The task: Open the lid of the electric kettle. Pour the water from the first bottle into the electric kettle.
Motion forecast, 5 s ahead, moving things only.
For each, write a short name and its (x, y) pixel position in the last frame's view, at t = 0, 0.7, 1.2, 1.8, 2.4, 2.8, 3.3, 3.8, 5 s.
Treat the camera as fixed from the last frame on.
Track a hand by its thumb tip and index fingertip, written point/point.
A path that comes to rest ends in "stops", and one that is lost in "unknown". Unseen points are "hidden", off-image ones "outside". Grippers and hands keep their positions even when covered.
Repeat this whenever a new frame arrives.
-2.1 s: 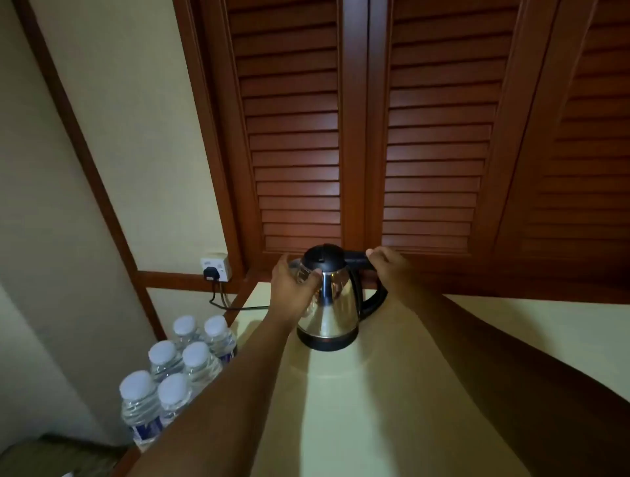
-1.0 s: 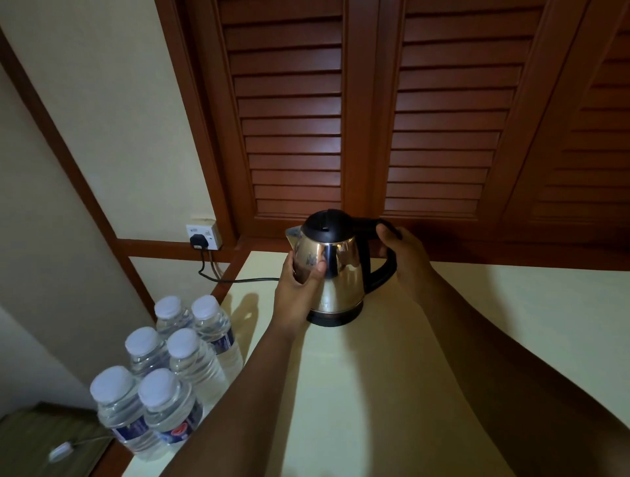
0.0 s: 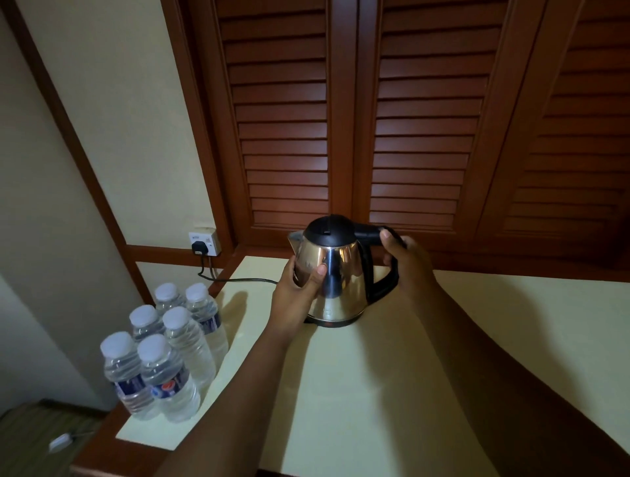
steel electric kettle with black hinged lid: (335, 272) (357, 329) (359, 342) (358, 347) (357, 348) (358, 349) (359, 343) (359, 342) (355, 351)
left hand: (327, 265)/(313, 251) (356, 333)/(329, 307) (351, 354)/(330, 323) (346, 339)/(320, 298) (351, 343)/(323, 305) (349, 342)/(324, 305) (346, 342)/(324, 306) (349, 339)/(320, 302) (178, 311)/(168, 287)
right hand: (381, 233)/(382, 247) (417, 291)/(417, 311) (420, 310)/(419, 326) (355, 314)/(347, 278) (342, 334)/(344, 302) (352, 314)/(356, 277) (408, 297)/(429, 276) (420, 300)/(435, 279) (197, 297)/(182, 279)

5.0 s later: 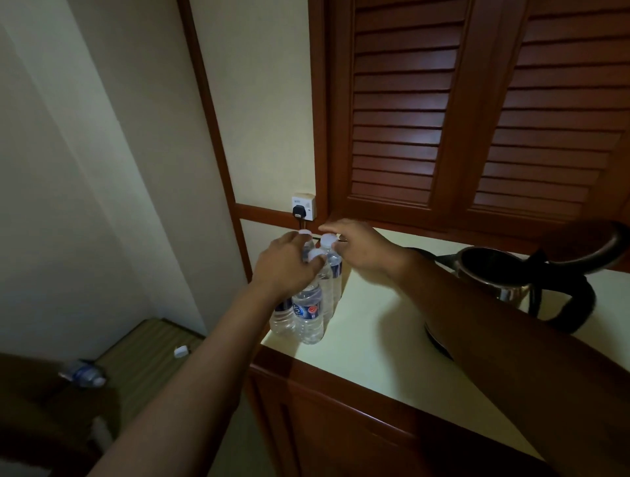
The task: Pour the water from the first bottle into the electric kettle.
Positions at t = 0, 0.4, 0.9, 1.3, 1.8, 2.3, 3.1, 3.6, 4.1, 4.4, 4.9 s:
small clear water bottle with blue label: (334, 269) (338, 270) (381, 236) (403, 269) (427, 271) (423, 262) (418, 272) (418, 273) (425, 271) (433, 279) (445, 327)
white bottle cap: (329, 240) (336, 240) (390, 200) (419, 232) (439, 228) (460, 223) (438, 239) (440, 238) (451, 235) (476, 238) hidden
left hand: (324, 251)/(311, 232) (324, 253)/(313, 236) (380, 252)/(368, 226) (422, 290)/(399, 272) (453, 287)/(423, 260) (448, 279)/(427, 253) (431, 290)/(417, 265) (432, 292)/(419, 266) (440, 292)/(427, 261) (446, 300)/(436, 271) (466, 353)/(448, 318)
right hand: (334, 243)/(320, 227) (334, 244)/(328, 236) (385, 205)/(382, 185) (413, 231)/(414, 231) (434, 215)/(462, 247) (428, 218)/(459, 236) (428, 233)/(437, 238) (427, 238)/(426, 223) (450, 243)/(438, 228) (472, 247)/(461, 232) (546, 378)/(550, 367)

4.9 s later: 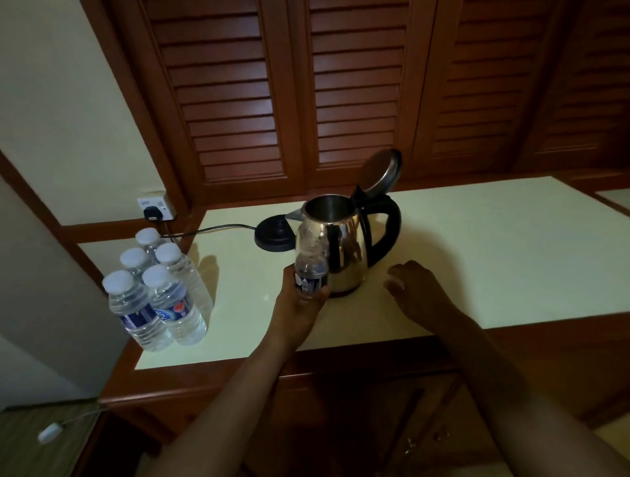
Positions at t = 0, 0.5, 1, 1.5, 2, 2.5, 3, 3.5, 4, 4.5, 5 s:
small clear water bottle with blue label: (311, 272) (315, 277) (304, 245) (287, 218) (285, 214) (285, 206) (288, 204) (285, 201) (285, 197) (287, 194) (292, 187)
left hand: (328, 286)/(309, 264) (331, 293)/(313, 271) (321, 262)/(302, 235) (304, 236)/(288, 212) (300, 231)/(284, 206) (294, 227)/(277, 205) (293, 222)/(279, 196) (290, 219)/(278, 188) (286, 212)/(274, 179) (287, 207)/(279, 164) (282, 195)/(288, 161)
right hand: (387, 280)/(389, 272) (389, 290)/(392, 272) (389, 251)/(407, 229) (376, 204)/(375, 202) (379, 209)/(377, 203) (380, 210)/(380, 198) (379, 209)/(380, 199) (379, 208)/(383, 196) stops

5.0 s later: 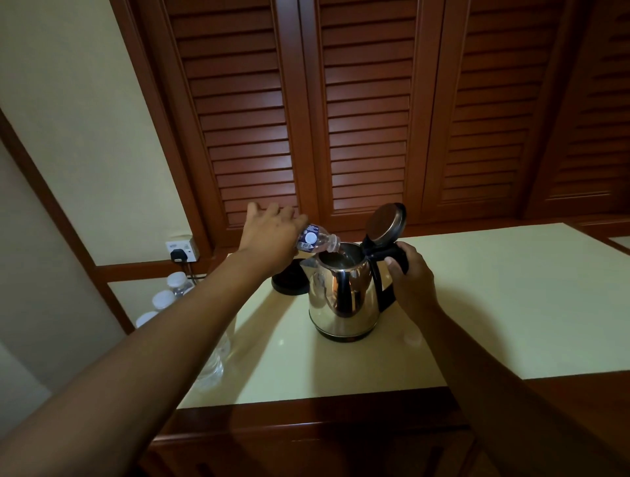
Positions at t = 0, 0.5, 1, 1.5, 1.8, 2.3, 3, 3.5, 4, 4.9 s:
small clear water bottle with blue label: (308, 237) (312, 227) (313, 228) (299, 267) (310, 318) (392, 340) (452, 343) (431, 339) (421, 335) (465, 311)
white bottle cap: (412, 338) (412, 338) (412, 338) (412, 338) (412, 338) (423, 326) (441, 303) (432, 307) (428, 307) (473, 281)
left hand: (299, 244)/(305, 214) (296, 234)/(322, 202) (299, 234)/(323, 202) (315, 277)/(299, 253) (339, 326)/(327, 302) (395, 347)/(377, 310) (424, 349)/(405, 312) (413, 349)/(399, 310) (408, 344)/(391, 307) (451, 326)/(450, 301)
right hand: (390, 259)/(394, 244) (391, 258)/(394, 245) (390, 257)/(393, 246) (387, 259)/(389, 249) (407, 296)/(419, 271) (417, 326)/(410, 317) (432, 299)/(421, 288) (414, 295)/(425, 302) (416, 293)/(425, 301) (447, 292)/(447, 292)

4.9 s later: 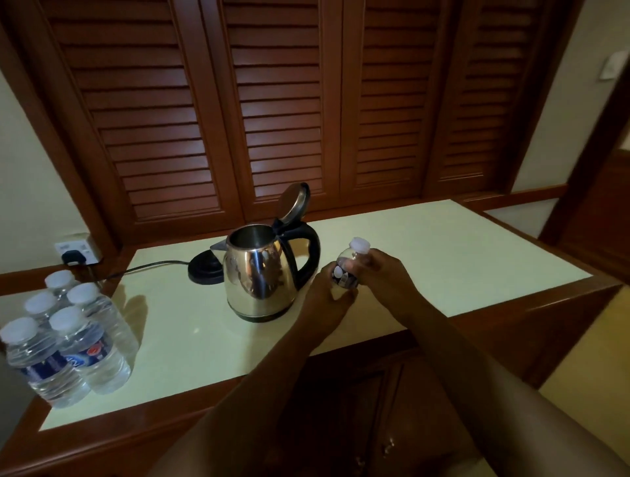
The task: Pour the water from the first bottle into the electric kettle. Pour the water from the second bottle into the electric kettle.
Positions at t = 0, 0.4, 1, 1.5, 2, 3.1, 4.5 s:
small clear water bottle with blue label: (348, 269) (415, 234) (471, 181) (469, 176) (465, 179) (458, 187) (458, 187)
white bottle cap: (359, 245) (423, 216) (474, 171) (469, 165) (467, 165) stops
left hand: (353, 290)/(351, 268) (397, 262)/(388, 242) (439, 225)/(422, 216) (440, 221)/(424, 212) (440, 221)/(424, 212) (355, 299)/(343, 292) (44, 285)/(44, 270)
right hand: (345, 259)/(347, 260) (406, 231)/(413, 231) (460, 186)/(464, 185) (452, 188)/(459, 181) (448, 202)/(457, 192) (374, 279)/(372, 270) (125, 280)/(117, 267)

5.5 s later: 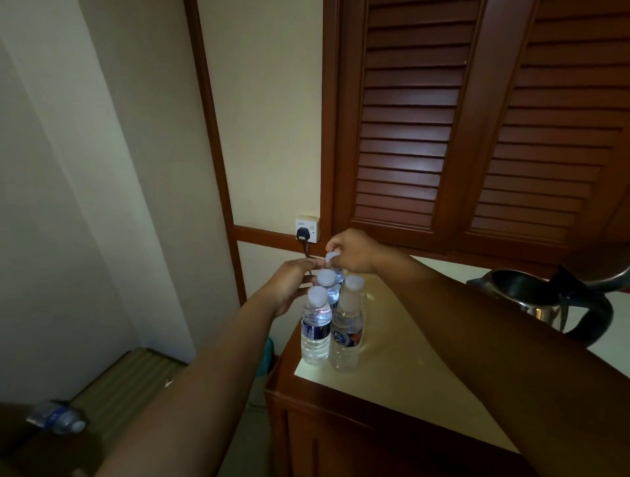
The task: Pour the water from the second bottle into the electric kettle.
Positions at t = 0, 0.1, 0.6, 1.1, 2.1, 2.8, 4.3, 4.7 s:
small clear water bottle with blue label: (335, 272) (338, 268) (439, 217) (485, 315) (476, 311) (484, 279) (500, 264) (499, 271)
white bottle cap: (333, 256) (338, 247) (452, 169) (506, 272) (551, 274) (579, 328) (578, 321) (578, 329)
left hand: (316, 263)/(330, 266) (320, 255)/(334, 256) (467, 235)/(428, 208) (504, 331)/(475, 298) (497, 331)/(473, 296) (482, 299)/(476, 259) (475, 259)/(507, 233) (476, 267)/(506, 237)
right hand: (327, 263)/(327, 257) (333, 254)/(334, 250) (445, 165)/(454, 173) (501, 272)/(491, 272) (546, 284)/(543, 274) (584, 326)/(569, 340) (575, 316)/(567, 327) (577, 326)/(572, 329)

